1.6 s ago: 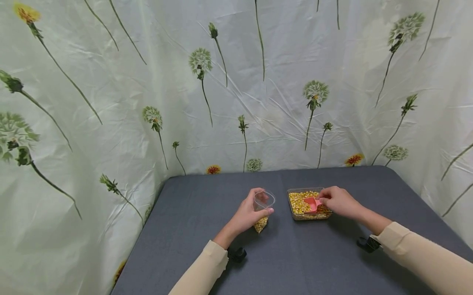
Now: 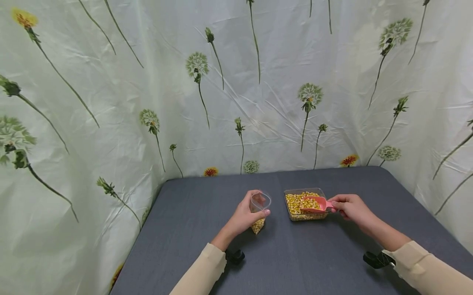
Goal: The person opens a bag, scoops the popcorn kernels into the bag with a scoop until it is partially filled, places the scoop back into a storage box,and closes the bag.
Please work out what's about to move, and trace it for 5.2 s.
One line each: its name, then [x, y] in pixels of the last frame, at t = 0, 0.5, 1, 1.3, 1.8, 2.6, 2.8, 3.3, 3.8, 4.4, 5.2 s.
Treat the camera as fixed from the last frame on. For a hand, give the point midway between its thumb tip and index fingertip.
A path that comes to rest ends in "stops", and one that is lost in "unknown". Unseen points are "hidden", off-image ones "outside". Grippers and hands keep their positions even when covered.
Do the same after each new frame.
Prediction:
pink plastic scoop: [316, 204] [318, 202] [317, 202] [317, 201] [313, 195] [305, 191] [302, 191] [294, 191] [285, 191] [276, 192] [272, 194]
right hand: [328, 205] [330, 204] [331, 203] [330, 201] [327, 197] [319, 192] [316, 191] [307, 190] [298, 191] [288, 190] [284, 191]

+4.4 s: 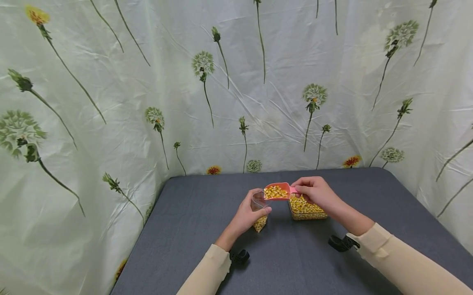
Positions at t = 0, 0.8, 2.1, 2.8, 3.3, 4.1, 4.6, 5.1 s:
pink plastic scoop: [279, 191] [275, 193] [271, 192] [270, 192] [268, 193] [288, 185] [308, 188] [321, 192]
right hand: [292, 189] [287, 190] [282, 188] [280, 188] [276, 190] [299, 183] [320, 186] [329, 188]

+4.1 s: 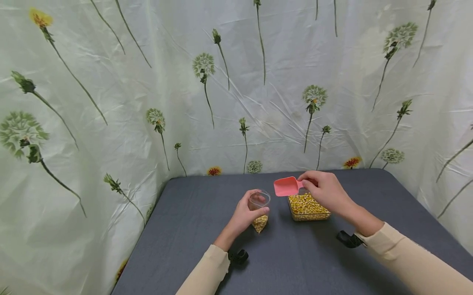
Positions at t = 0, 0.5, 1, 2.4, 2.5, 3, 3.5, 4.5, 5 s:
pink plastic scoop: [288, 186] [308, 189] [321, 193] [320, 197] [319, 197] [312, 200] [313, 201] [317, 199] [316, 197]
right hand: [299, 184] [320, 186] [329, 188] [326, 193] [326, 194] [319, 197] [319, 198] [330, 198] [330, 196]

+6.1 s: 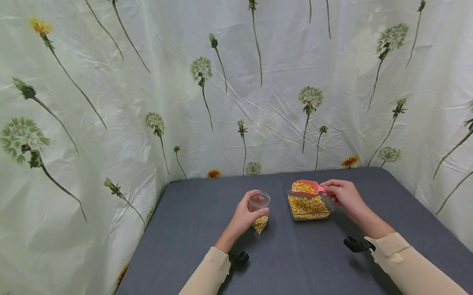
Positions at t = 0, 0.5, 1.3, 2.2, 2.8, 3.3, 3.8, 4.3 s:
pink plastic scoop: [307, 188] [297, 187] [278, 190] [270, 193] stops
right hand: [322, 187] [310, 186] [291, 186] [281, 189] [278, 188] [276, 189] [272, 191] [277, 191]

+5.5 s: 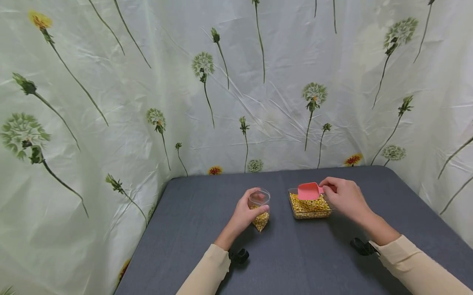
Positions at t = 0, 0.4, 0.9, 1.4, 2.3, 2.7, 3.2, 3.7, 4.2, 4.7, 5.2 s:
pink plastic scoop: [310, 191] [321, 194] [325, 200] [318, 202] [309, 200] [310, 201] [313, 199] [315, 198] [313, 194] [309, 189] [299, 186]
right hand: [321, 188] [329, 191] [329, 200] [326, 197] [317, 197] [320, 198] [325, 198] [327, 198] [328, 194] [323, 188] [314, 186]

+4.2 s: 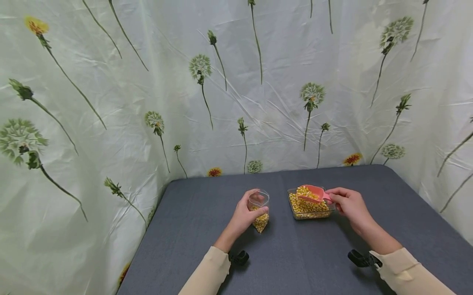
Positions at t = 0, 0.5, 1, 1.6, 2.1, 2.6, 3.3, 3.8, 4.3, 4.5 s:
pink plastic scoop: [313, 194] [308, 189] [298, 186] [284, 187] [276, 192] [270, 193] [268, 193] [267, 193] [266, 194] [264, 197]
right hand: [327, 194] [323, 188] [313, 186] [298, 185] [288, 189] [284, 190] [280, 190] [277, 189] [275, 190] [272, 194]

